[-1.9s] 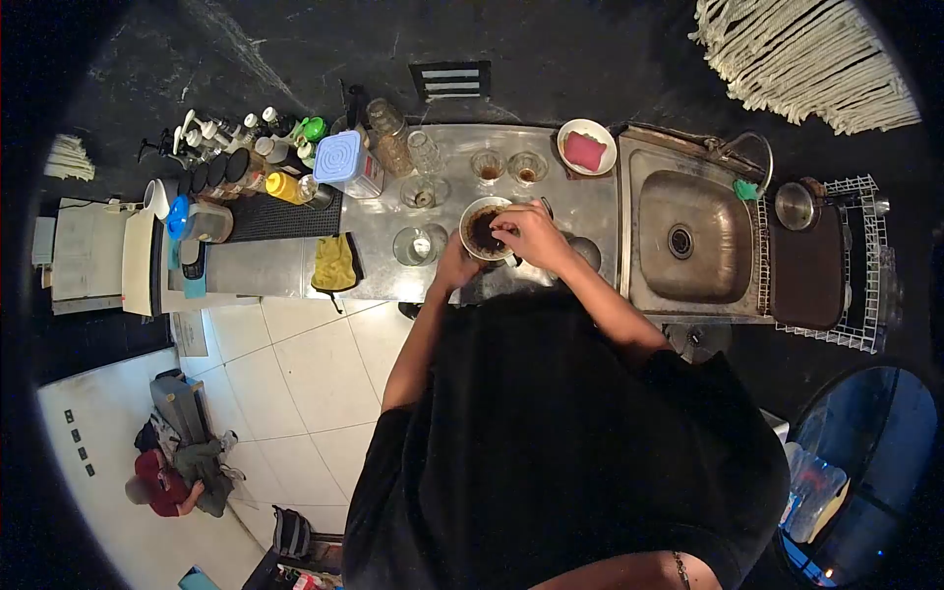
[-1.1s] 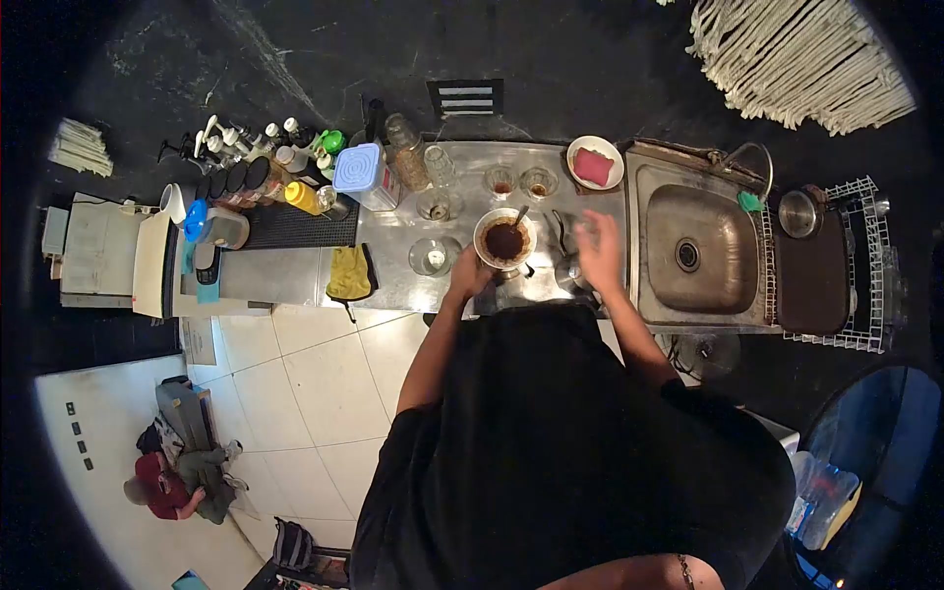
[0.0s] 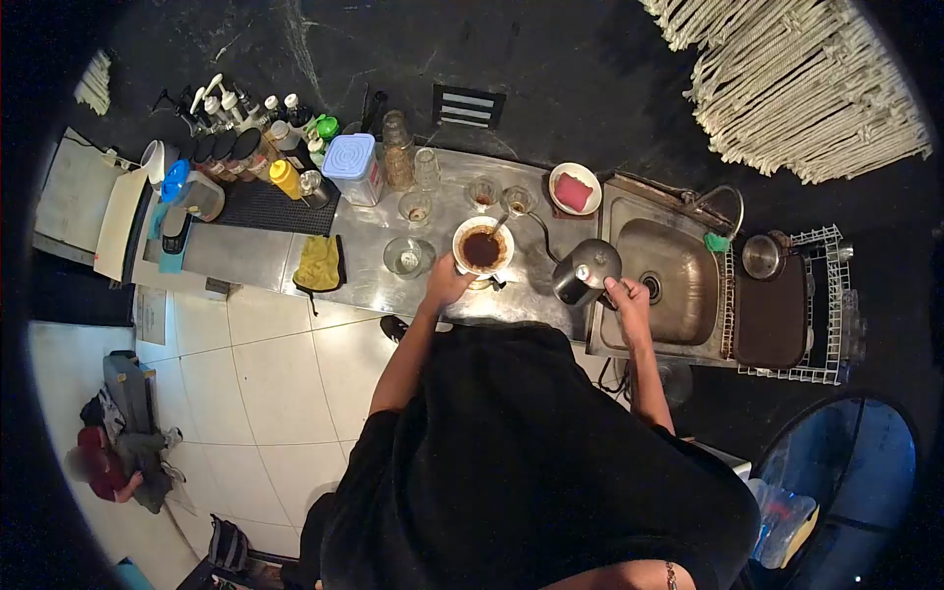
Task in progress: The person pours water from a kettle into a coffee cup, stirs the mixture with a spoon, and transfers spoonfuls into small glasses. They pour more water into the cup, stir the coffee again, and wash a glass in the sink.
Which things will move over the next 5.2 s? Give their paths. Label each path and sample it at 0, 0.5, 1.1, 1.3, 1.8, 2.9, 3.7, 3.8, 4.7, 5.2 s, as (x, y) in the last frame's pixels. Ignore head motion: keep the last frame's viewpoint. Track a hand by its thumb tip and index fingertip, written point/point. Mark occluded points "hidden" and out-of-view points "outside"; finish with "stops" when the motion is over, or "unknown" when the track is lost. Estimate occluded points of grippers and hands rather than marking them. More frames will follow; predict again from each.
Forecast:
black gooseneck kettle: (586, 273) (557, 263) (528, 240) (531, 236) (533, 232) (542, 234) (560, 249) (561, 250) (564, 277) (565, 280)
right hand: (607, 278)/(612, 298) (575, 265)/(600, 271) (553, 243)/(589, 241) (556, 243)/(582, 232) (551, 239)/(574, 229) (557, 239)/(586, 238) (580, 238)/(604, 258) (582, 237)/(609, 262) (602, 269)/(597, 285) (592, 281)/(588, 295)

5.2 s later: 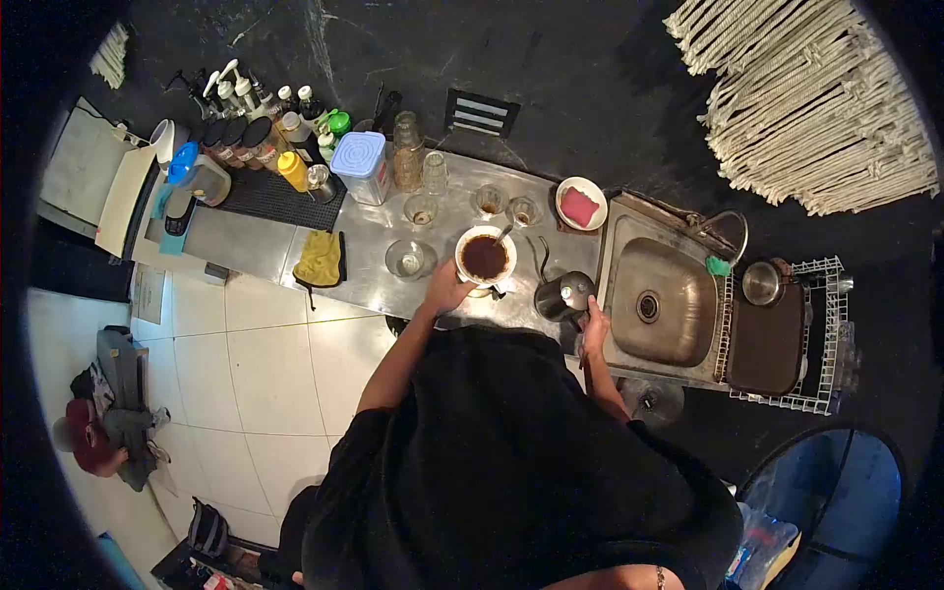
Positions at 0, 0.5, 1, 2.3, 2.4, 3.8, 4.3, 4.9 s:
metal spoon: (504, 233) (504, 233) (502, 238) (512, 253) stops
right hand: (592, 297)/(587, 311) (585, 293)/(582, 302) (502, 238)/(510, 235) (528, 242)/(529, 255) stops

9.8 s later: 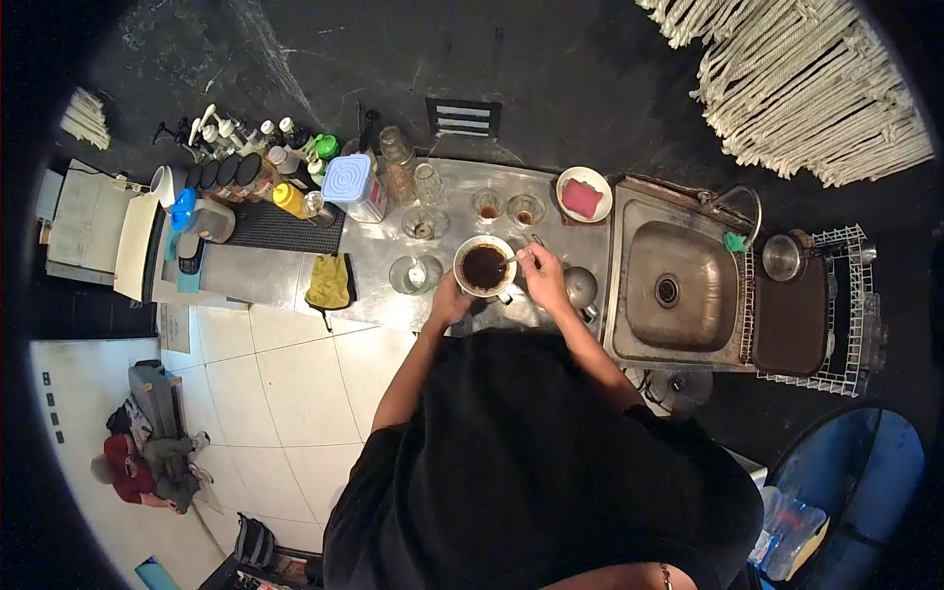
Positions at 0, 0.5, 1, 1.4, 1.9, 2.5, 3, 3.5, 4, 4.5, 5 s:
metal spoon: (509, 261) (509, 258) (510, 261) (511, 260) (511, 260) (511, 262) (454, 265) stops
left hand: (480, 291)/(473, 267) (480, 290)/(474, 267) (479, 291)/(470, 267) (480, 291)/(473, 267) (479, 290)/(473, 267) (480, 290)/(471, 267) (469, 304)/(445, 273) (425, 303)/(404, 294) (423, 301)/(395, 278) (418, 305)/(400, 279) (412, 295)/(407, 279)
right hand: (519, 252)/(524, 264) (522, 250)/(526, 262) (521, 251)/(528, 262) (522, 250)/(529, 263) (522, 251)/(527, 262) (521, 254)/(526, 262) (502, 283)/(512, 289) (501, 284)/(494, 292) stops

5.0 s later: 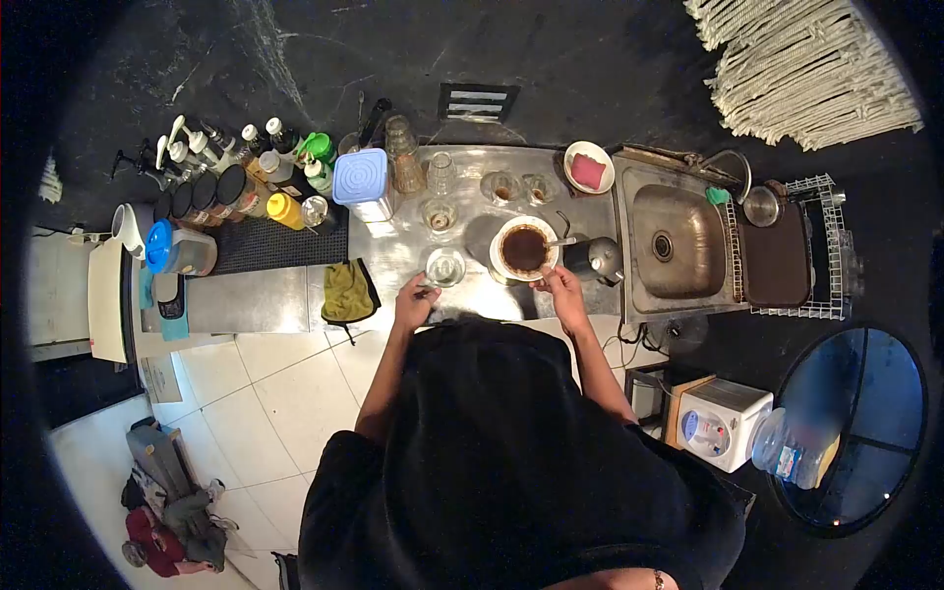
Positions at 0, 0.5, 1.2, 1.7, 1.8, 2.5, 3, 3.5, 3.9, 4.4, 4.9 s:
white coffee dripper cup: (525, 248) (464, 265) stops
glass coffee server with black handle: hidden (517, 261) (516, 260) (508, 263) (510, 261) (581, 174) (575, 177) (562, 178) stops
clear glass server with handle: (444, 267) (436, 285) hidden hidden hidden hidden hidden hidden hidden hidden hidden
left hand: (438, 290)/(427, 273) (446, 291)/(442, 278) (438, 289)/(439, 283) (426, 275)/(430, 276) stops
right hand: (545, 267)/(535, 275) (489, 280)/(486, 289) (547, 273)/(554, 266) (525, 279)/(528, 278) (529, 275)/(527, 278) (602, 177)/(605, 183) (581, 186)/(581, 174) (573, 191)/(572, 181) (573, 191)/(570, 180) (568, 193)/(569, 185) (581, 181)/(586, 171)

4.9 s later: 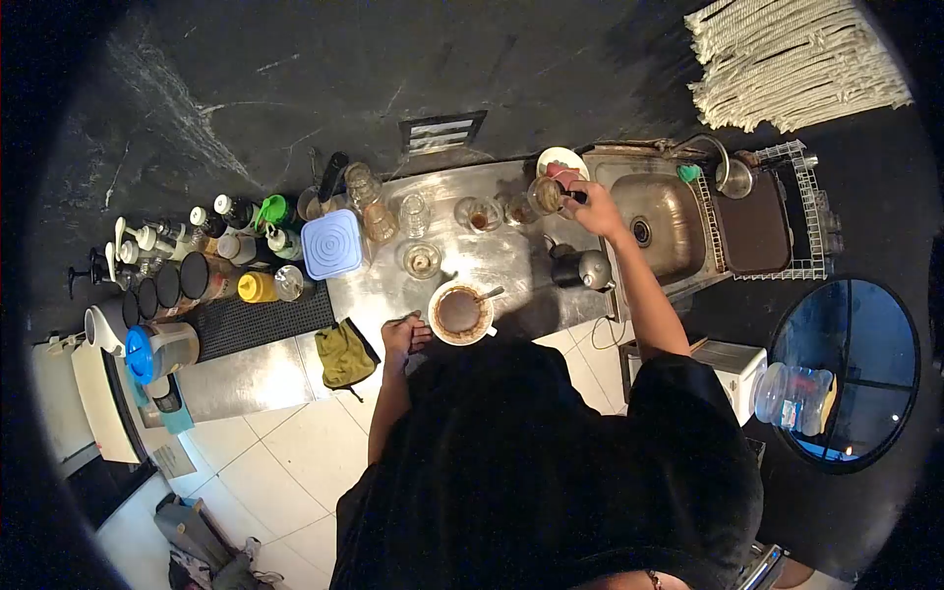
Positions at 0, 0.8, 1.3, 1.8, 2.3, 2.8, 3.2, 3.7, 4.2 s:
metal spoon: (490, 295) (490, 295) (490, 295) (490, 295) (490, 295) (490, 295) (490, 295) (485, 297) (472, 307)
glass coffee server with black handle: (546, 195) (512, 188) (507, 194) (532, 187) (524, 273) (501, 284) (500, 285) (514, 294) (532, 306)
left hand: (416, 315)/(421, 316) (414, 313)/(420, 314) (414, 312)/(420, 313) (415, 314)/(421, 316) (412, 321)/(418, 323) (411, 338)/(420, 343) (446, 336)/(415, 325) (496, 318)/(424, 316) (490, 315)/(421, 310)
right hand: (563, 201)/(565, 187) (510, 229)/(511, 220) (513, 239)/(510, 230) (516, 233)/(523, 230) (543, 294)/(542, 302) (526, 292)/(523, 296) (522, 298)/(519, 294) (486, 301)/(489, 293) (475, 305)/(472, 297)

